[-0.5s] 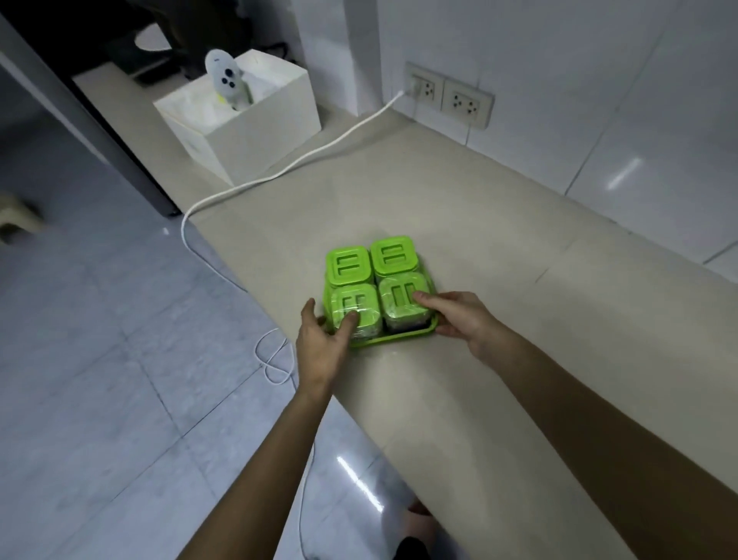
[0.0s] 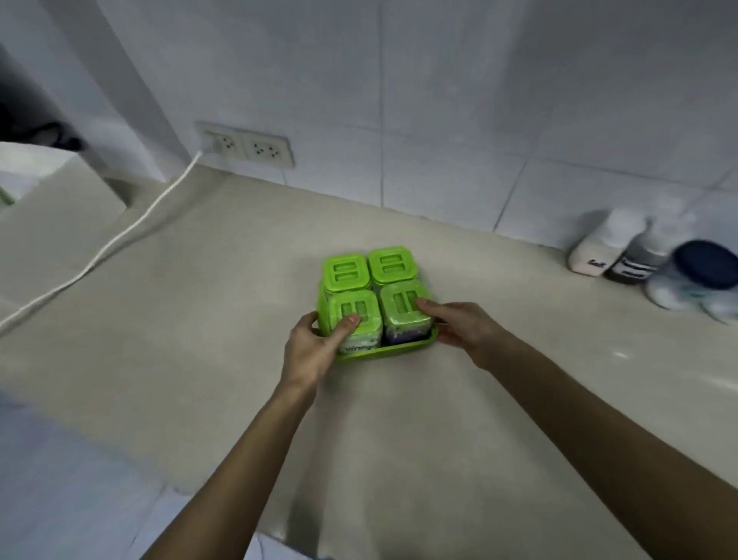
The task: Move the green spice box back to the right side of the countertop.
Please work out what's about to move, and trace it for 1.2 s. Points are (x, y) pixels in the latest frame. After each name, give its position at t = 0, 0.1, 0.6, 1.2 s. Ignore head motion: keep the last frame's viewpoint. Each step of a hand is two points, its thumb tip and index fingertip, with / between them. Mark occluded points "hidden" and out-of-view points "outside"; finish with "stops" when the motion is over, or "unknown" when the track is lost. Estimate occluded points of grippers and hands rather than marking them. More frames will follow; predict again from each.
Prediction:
green spice box tray with four lidded jars: (375, 303) (440, 260) (598, 255) (646, 251)
left hand: (368, 305)/(349, 306) (426, 277)/(405, 275) (572, 258)/(555, 261) (625, 245)/(590, 249)
right hand: (425, 294)/(427, 304) (483, 269)/(482, 281) (645, 267)/(635, 290) (704, 264)/(696, 285)

